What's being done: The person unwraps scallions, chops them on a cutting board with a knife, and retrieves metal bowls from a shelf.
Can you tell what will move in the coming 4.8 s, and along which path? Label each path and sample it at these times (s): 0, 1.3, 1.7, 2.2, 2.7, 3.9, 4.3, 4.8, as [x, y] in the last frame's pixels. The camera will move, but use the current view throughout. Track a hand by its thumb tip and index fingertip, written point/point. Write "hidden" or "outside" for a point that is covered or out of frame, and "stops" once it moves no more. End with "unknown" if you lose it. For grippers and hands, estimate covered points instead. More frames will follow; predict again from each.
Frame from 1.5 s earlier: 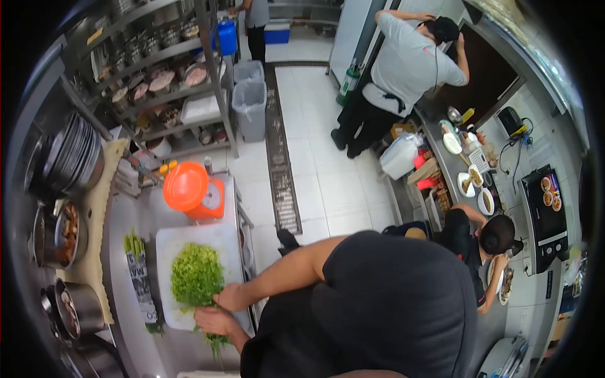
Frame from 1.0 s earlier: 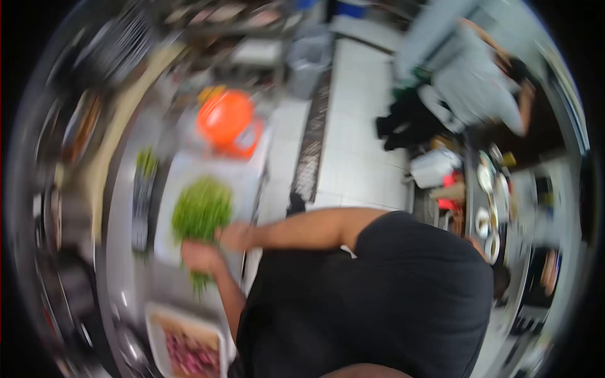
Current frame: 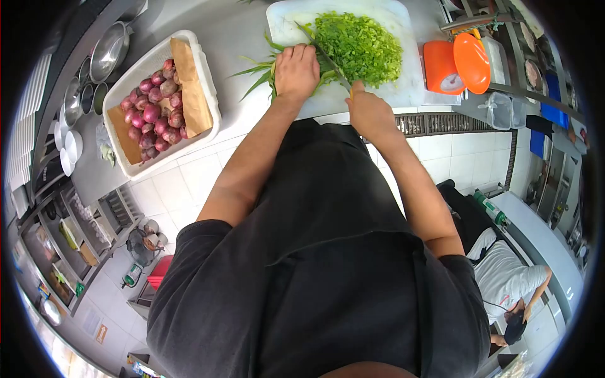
knife with orange handle: [333, 66] [382, 52] [387, 49] stops
bunch of scallions: [288, 72] [288, 68] [315, 67] stops
left hand: [314, 58]/[313, 51] [316, 59]/[316, 54] [340, 54]/[334, 41] [498, 146]/[506, 129] [521, 116]/[523, 101] [451, 138]/[445, 142] [451, 119]/[444, 121] [461, 92]/[454, 94]
right hand: [349, 102]/[357, 97] [397, 88]/[408, 82] [423, 90]/[424, 84] [508, 155]/[511, 152] [514, 121]/[516, 117] [502, 98]/[502, 103] [502, 103]/[502, 107] [502, 108]/[501, 112]

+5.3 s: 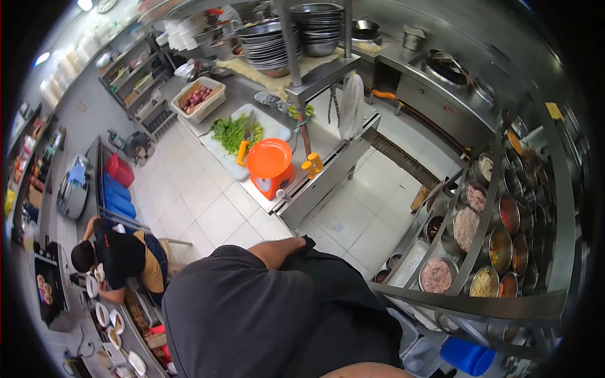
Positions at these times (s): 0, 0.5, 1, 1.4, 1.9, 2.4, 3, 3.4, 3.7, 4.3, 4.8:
left hand: [311, 243]/[308, 244] [300, 247]/[298, 248] [307, 238]/[305, 237] [403, 163]/[401, 156] [504, 96]/[505, 93] [564, 116]/[564, 109] [568, 126]/[566, 102] [567, 117]/[562, 99] [567, 117]/[561, 100] [568, 121]/[563, 101] [566, 114]/[560, 96]
right hand: [365, 302]/[361, 306] [363, 298]/[360, 302] [360, 301]/[356, 304] [384, 305]/[379, 310] [389, 271]/[387, 281] [533, 76]/[542, 84] [561, 97]/[573, 116] [560, 95]/[570, 109] [559, 94]/[570, 107] [557, 90]/[567, 100] unknown

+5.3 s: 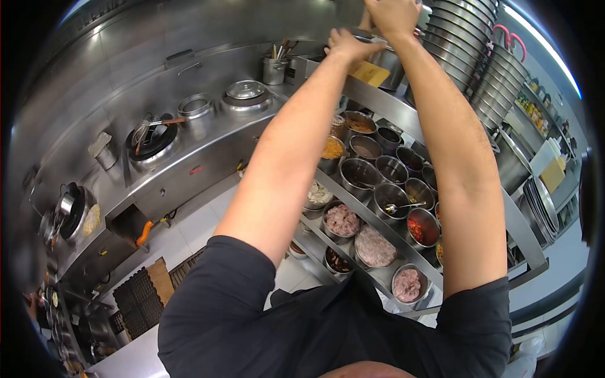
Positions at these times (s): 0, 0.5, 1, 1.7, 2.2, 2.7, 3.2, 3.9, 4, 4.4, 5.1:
deep steel bowl: [395, 17] [238, 57] [202, 128] [221, 150] [225, 164] [233, 176] [241, 185] [202, 147] [198, 145] [183, 117] [218, 177]
deep steel bowl: [395, 9] [236, 41] [198, 121] [357, 13] [369, 29] hidden hidden hidden hidden hidden hidden
left hand: [385, 53]/[340, 29] [192, 85]/[230, 54] [184, 170]/[197, 134] [203, 187]/[209, 158] [194, 187]/[206, 160] [207, 182]/[215, 159] [202, 211]/[218, 189] [191, 268]/[192, 272] [188, 273]/[189, 277] [194, 282]/[192, 285] [176, 292]/[176, 298]
right hand: outside [241, 71]/[263, 59] [226, 148]/[229, 142] outside [371, 31]/[380, 27] [295, 25]/[301, 20] [247, 216]/[243, 224] [214, 155]/[223, 140] [211, 151]/[218, 134] [200, 126]/[203, 105] [221, 191]/[224, 188]

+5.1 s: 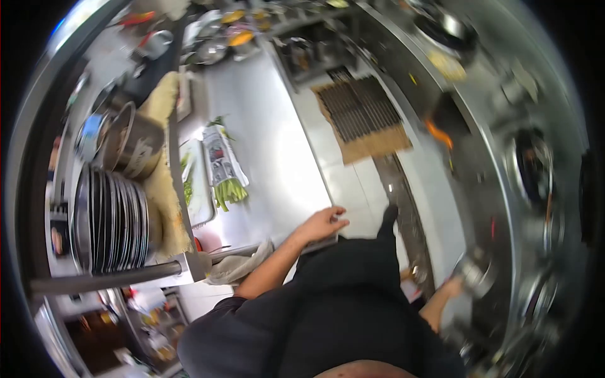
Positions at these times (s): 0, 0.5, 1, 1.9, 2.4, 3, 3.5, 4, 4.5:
deep steel bowl: [475, 271] [428, 164] [362, 89] [396, 59] [393, 162] [427, 264] [427, 236] [427, 169] [426, 182]
left hand: [347, 223]/[343, 212] [416, 144]/[411, 114] [336, 85]/[337, 87] [399, 68]/[399, 66] [412, 177]/[412, 176] [416, 289]/[420, 295] [415, 253]/[420, 266] [417, 187]/[422, 199] [420, 217]/[427, 230]
right hand: [459, 272]/[462, 274] [444, 173]/[441, 175] [387, 81]/[384, 78] [377, 64]/[370, 61] [405, 179]/[399, 175] [444, 234]/[433, 227] [453, 194]/[452, 192] [422, 164]/[424, 169] [461, 139]/[439, 160]

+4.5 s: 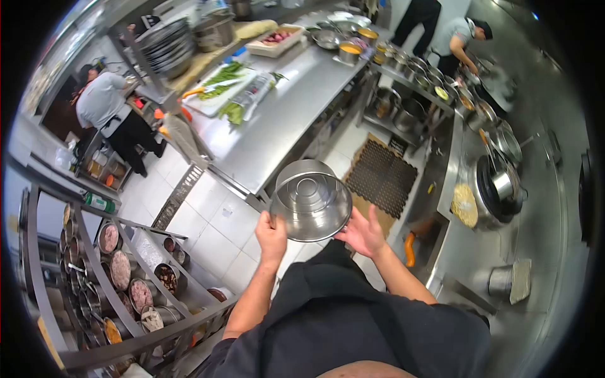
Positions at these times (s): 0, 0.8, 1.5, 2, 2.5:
deep steel bowl: [311, 201] [394, 205] [210, 222] [171, 200] [125, 191]
left hand: [281, 215]/[275, 227] [265, 307]/[258, 301] [207, 247]/[180, 229] [167, 218]/[166, 219] [122, 206]/[125, 204]
right hand: [370, 205]/[339, 203] [398, 227]/[404, 223] [233, 221]/[234, 219] [182, 189]/[191, 193] [133, 164]/[136, 168]

